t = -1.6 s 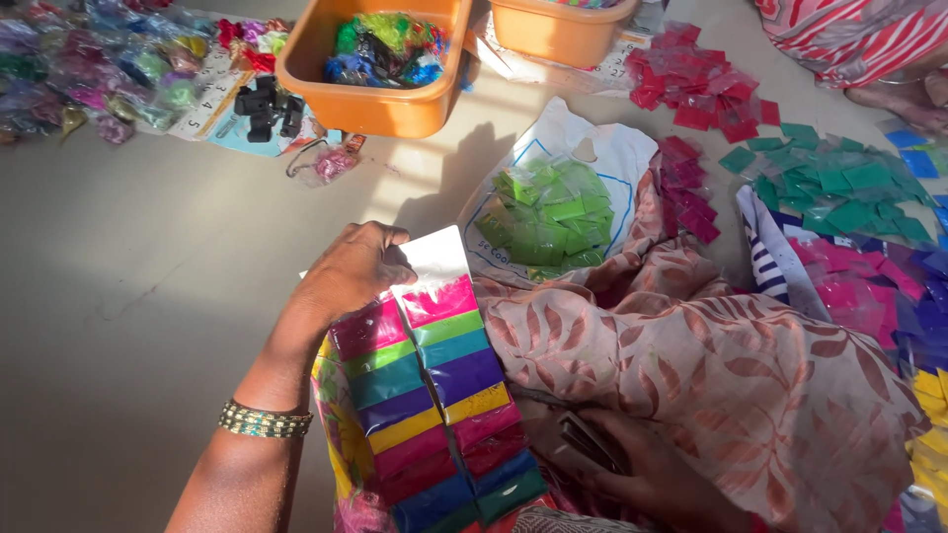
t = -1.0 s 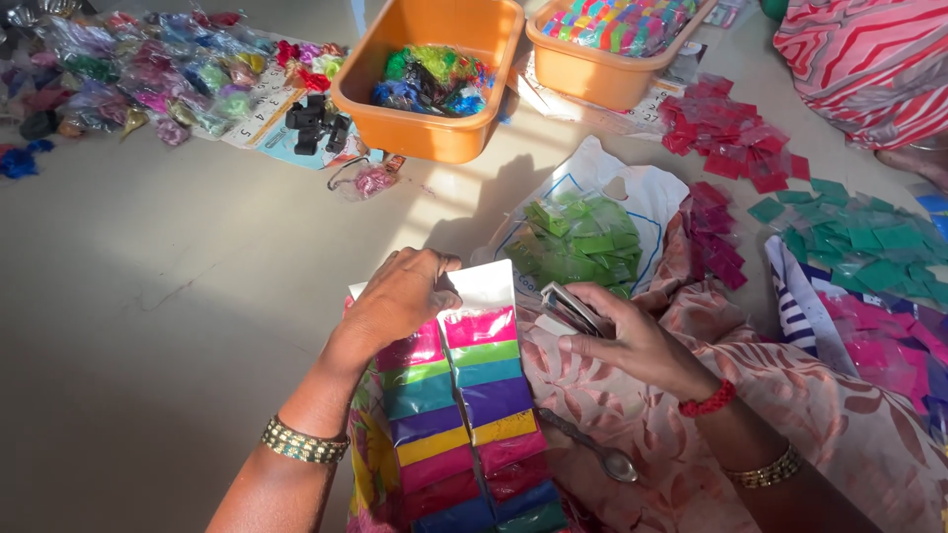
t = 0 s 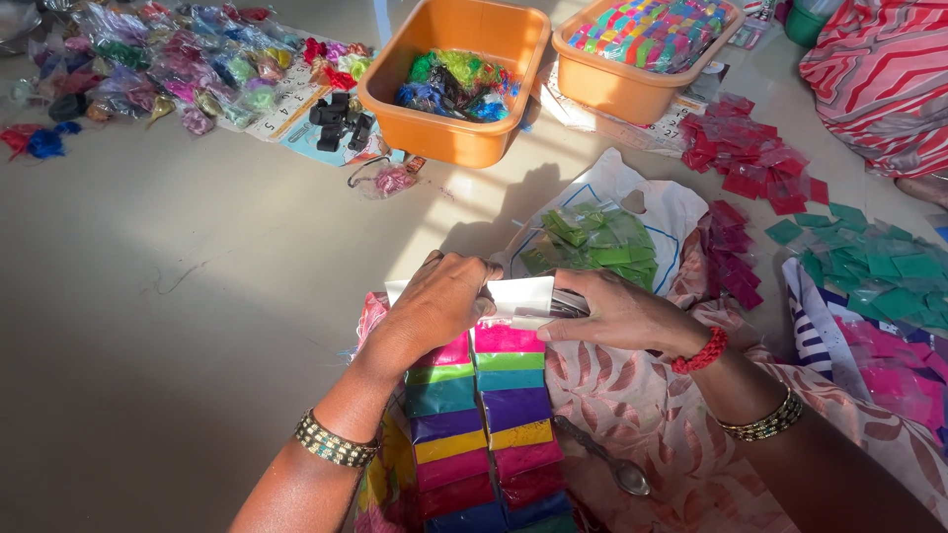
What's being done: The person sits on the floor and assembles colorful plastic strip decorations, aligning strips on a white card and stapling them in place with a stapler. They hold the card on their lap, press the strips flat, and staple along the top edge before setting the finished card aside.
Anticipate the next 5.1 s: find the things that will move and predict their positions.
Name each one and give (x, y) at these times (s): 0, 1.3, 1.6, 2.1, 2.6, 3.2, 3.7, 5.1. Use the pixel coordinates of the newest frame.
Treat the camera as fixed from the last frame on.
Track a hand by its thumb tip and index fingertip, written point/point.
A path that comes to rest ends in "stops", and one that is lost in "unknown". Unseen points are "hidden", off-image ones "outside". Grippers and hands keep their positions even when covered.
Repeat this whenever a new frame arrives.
stapler: (554, 303) (551, 292) (553, 291) (553, 291) (555, 291) (554, 295) (547, 299) (574, 307)
right hand: (542, 338)/(549, 307) (530, 320)/(529, 304) (529, 319)/(519, 298) (531, 321)/(529, 303) (533, 320)/(535, 305) (534, 322)/(531, 307) (533, 323)/(524, 301) (566, 333)/(552, 296)

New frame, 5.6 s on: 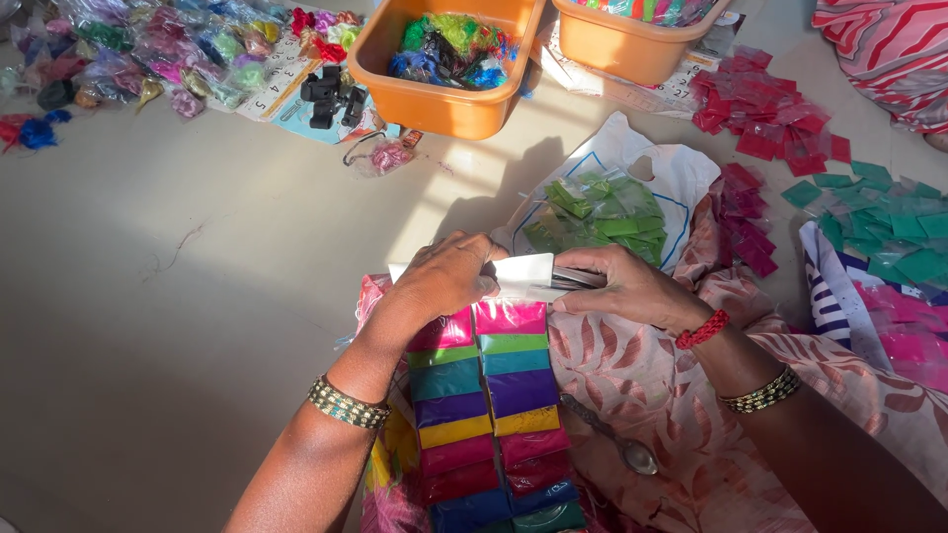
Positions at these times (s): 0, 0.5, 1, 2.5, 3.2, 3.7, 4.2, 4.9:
stapler: (570, 280) (571, 278) (568, 278) (602, 287) (603, 345) (591, 350) (592, 351) (610, 353)
metal spoon: (615, 437) (615, 437) (615, 437) (615, 437) (615, 437) (615, 437) (615, 437) (585, 416)
left hand: (493, 287)/(501, 262) (495, 286)/(501, 263) (499, 282)/(503, 255) (487, 277)/(491, 250) (487, 293)/(484, 259) (480, 287)/(481, 255) (481, 287)/(487, 253) (489, 292)/(496, 260)
right hand: (557, 312)/(543, 276) (559, 305)/(538, 279) (556, 302)/(537, 277) (593, 316)/(585, 272) (605, 378)/(577, 315) (590, 380)/(588, 320) (585, 387)/(590, 319) (594, 432)/(594, 407)

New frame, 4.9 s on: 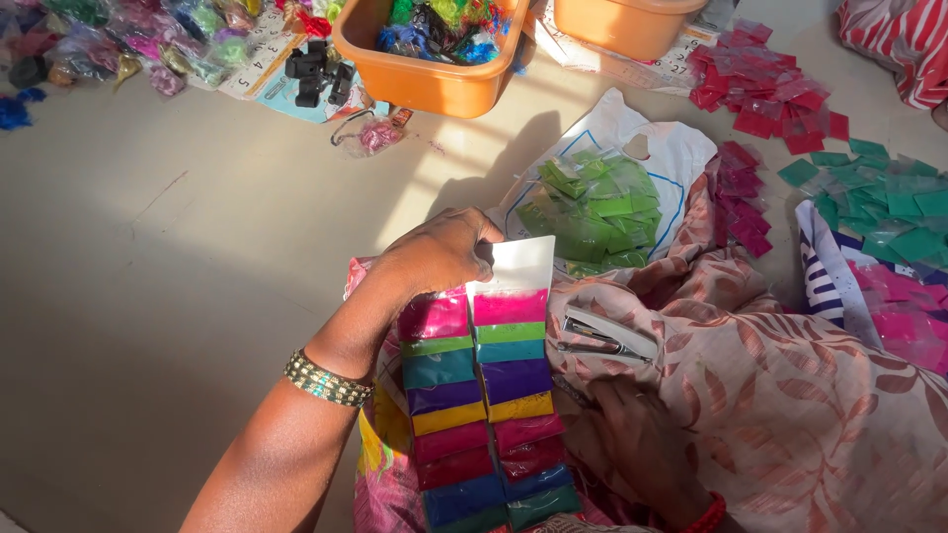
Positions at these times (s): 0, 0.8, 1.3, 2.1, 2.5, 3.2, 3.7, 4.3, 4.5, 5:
metal spoon: (584, 400) (546, 335) (529, 308) (516, 296) (512, 292) (516, 293) (517, 286) (518, 278) (520, 277) (532, 285)
right hand: (592, 416)/(593, 391) (528, 338)/(521, 324) (517, 312)/(514, 299) (527, 312)/(505, 286) (526, 308)/(501, 284) (531, 312)/(504, 285) (531, 306)/(512, 279) (526, 284)/(517, 274) (519, 283)/(515, 276) (547, 307)/(522, 275)

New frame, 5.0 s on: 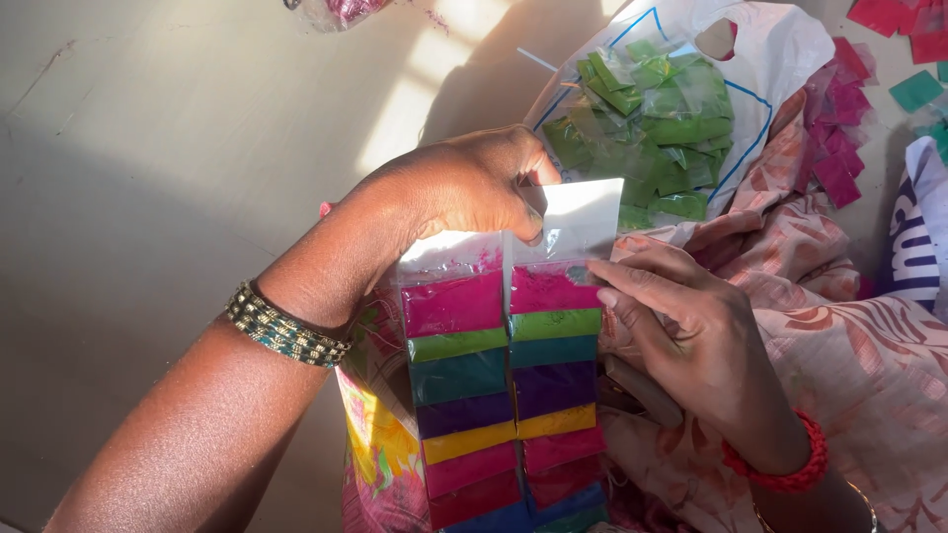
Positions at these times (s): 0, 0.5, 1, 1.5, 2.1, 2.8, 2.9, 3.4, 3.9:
metal spoon: (630, 287) (647, 277) (651, 272) (573, 256) (582, 248) (567, 250) (565, 250) (645, 271) (635, 280)
left hand: (532, 241)/(551, 208) (535, 244)/(557, 205) (533, 247)/(556, 219) (530, 242)/(553, 220) (533, 237)/(566, 195) (536, 240)/(566, 197) (538, 240)/(566, 200) (535, 234)/(566, 207) (534, 238)/(565, 215)
right hand: (625, 304)/(598, 258) (596, 306)/(577, 264) (598, 295)/(579, 255) (612, 277)/(582, 242) (621, 265)/(592, 234) (608, 273)/(580, 246) (605, 274)/(578, 246) (585, 302)/(567, 251) (582, 284)/(563, 254)

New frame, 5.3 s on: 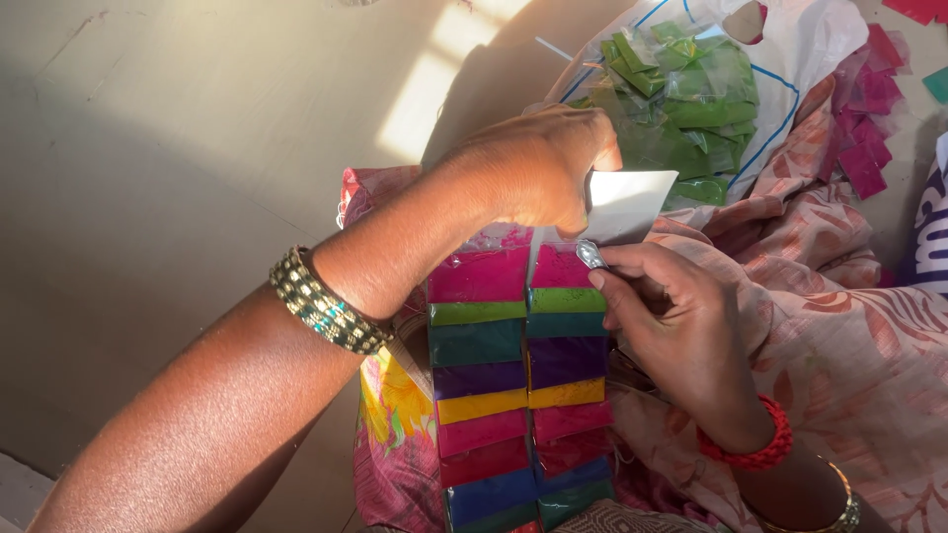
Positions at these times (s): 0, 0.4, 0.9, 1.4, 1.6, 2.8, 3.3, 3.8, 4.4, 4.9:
white card with colorful packet strips: (527, 343) (529, 341) (540, 342) (550, 344) stops
metal spoon: (630, 284) (633, 283) (635, 282) (635, 285) (636, 287) (624, 273) (616, 274) (622, 261) (630, 246) (649, 247)
left hand: (565, 228)/(603, 172) (573, 224)/(603, 170) (571, 233)/(602, 190) (565, 234)/(598, 204) (565, 234)/(596, 195) (565, 228)/(597, 177) (566, 226)/(595, 162) (567, 222)/(592, 163) (565, 212)/(587, 168) (572, 212)/(595, 151)
right hand: (597, 282)/(592, 262) (601, 273)/(603, 255) (609, 277)/(611, 252) (606, 279)/(613, 255) (606, 281)/(611, 254) (588, 273)/(587, 259) (587, 267)/(595, 241) (608, 265)/(602, 236) (608, 244)/(607, 231) (626, 240)/(626, 220)

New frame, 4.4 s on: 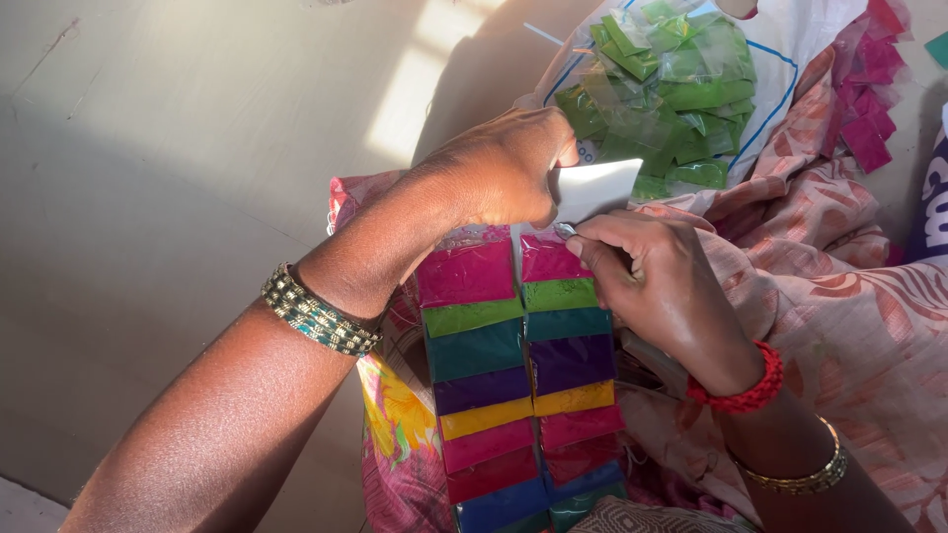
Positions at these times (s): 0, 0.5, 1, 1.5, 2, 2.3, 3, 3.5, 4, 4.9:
metal spoon: (604, 249) (620, 251) (583, 230) (577, 231) (571, 232) (559, 229) (553, 235) (554, 235) (635, 269) (668, 225)
left hand: (539, 218)/(558, 171) (546, 217)/(566, 153) (546, 218)/(569, 168) (548, 217)/(570, 169) (544, 213)/(569, 168) (538, 212)/(563, 178) (539, 211)/(563, 165) (537, 213)/(563, 170) (541, 212)/(565, 175) (554, 215)/(564, 166)
right hand: (582, 249)/(580, 236) (597, 246)/(595, 226) (589, 238)/(587, 229) (594, 265)/(566, 236) (592, 248)/(576, 225) (596, 264)/(570, 230) (588, 268)/(555, 238) (594, 267)/(559, 227) (572, 260)/(557, 232) (633, 227)/(626, 205)

